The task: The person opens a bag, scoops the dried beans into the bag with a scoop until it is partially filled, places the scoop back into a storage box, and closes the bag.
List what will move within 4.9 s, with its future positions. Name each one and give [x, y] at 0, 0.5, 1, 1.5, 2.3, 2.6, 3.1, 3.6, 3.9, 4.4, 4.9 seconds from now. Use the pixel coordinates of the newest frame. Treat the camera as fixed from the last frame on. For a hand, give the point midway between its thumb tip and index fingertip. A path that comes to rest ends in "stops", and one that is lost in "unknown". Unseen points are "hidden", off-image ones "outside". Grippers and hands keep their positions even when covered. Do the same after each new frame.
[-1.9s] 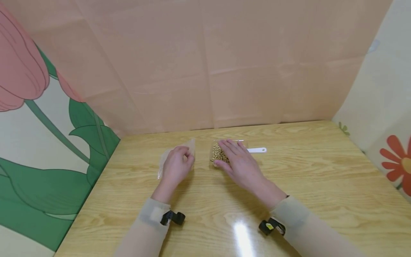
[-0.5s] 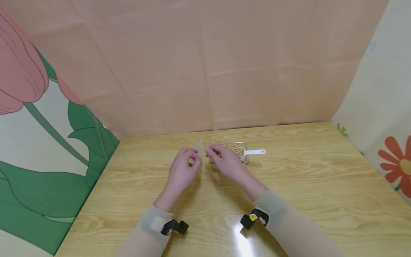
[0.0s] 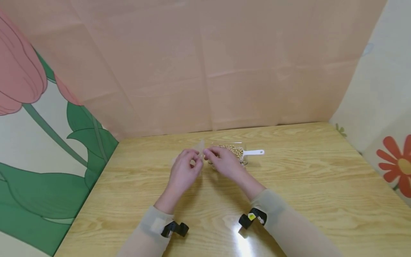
left hand: [207, 163] [209, 164] [212, 164] [208, 163] [204, 161] [200, 160] [195, 159] [195, 160] [198, 160] [195, 160] [199, 157]
right hand: [211, 152] [211, 155] [213, 157] [213, 158] [214, 158] [215, 157] [220, 157] stops

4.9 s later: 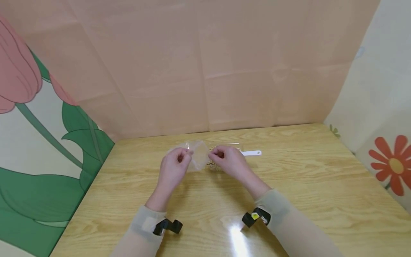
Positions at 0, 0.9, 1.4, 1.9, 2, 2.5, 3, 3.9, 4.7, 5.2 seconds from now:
white plastic scoop: [246, 153] [246, 153] [246, 153] [246, 153] [246, 153] [243, 153] [243, 152] [242, 146] stops
right hand: [217, 156] [220, 151] [239, 145] [253, 146] [254, 147] [254, 155] [254, 152] [256, 145] [261, 143] [259, 147]

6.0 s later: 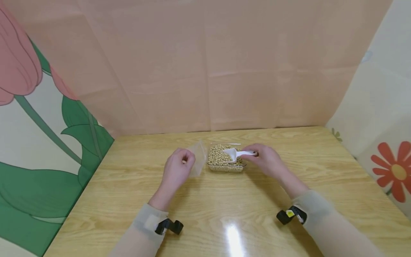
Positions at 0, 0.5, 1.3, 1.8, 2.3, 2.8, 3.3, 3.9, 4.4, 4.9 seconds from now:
white plastic scoop: [237, 153] [237, 154] [239, 152] [240, 150] [238, 148] [232, 147] [224, 149] [217, 148] [213, 148] [214, 146]
right hand: [249, 154] [251, 155] [255, 152] [256, 150] [254, 149] [249, 149] [241, 150] [232, 147] [227, 146] [228, 146]

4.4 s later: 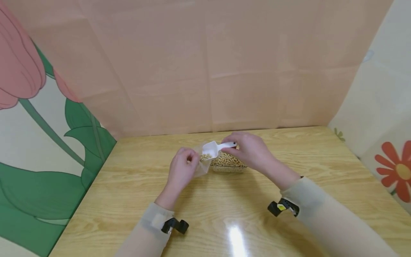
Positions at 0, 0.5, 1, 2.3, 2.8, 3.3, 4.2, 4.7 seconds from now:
white plastic scoop: [216, 148] [217, 146] [224, 145] [249, 149] [249, 150] [246, 151] [239, 154] [235, 155]
right hand: [230, 147] [231, 146] [239, 145] [265, 149] [263, 149] [259, 151] [252, 156] [248, 157]

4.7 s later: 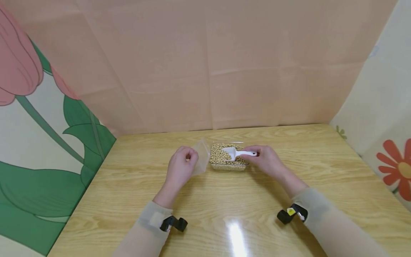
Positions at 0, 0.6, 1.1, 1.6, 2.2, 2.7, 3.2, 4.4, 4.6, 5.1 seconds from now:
white plastic scoop: [236, 153] [236, 153] [237, 153] [238, 151] [239, 148] [233, 146] [225, 148] [219, 148] [219, 147] [227, 145]
right hand: [248, 155] [249, 155] [250, 154] [253, 152] [254, 149] [248, 148] [241, 149] [232, 147] [232, 146] [242, 145]

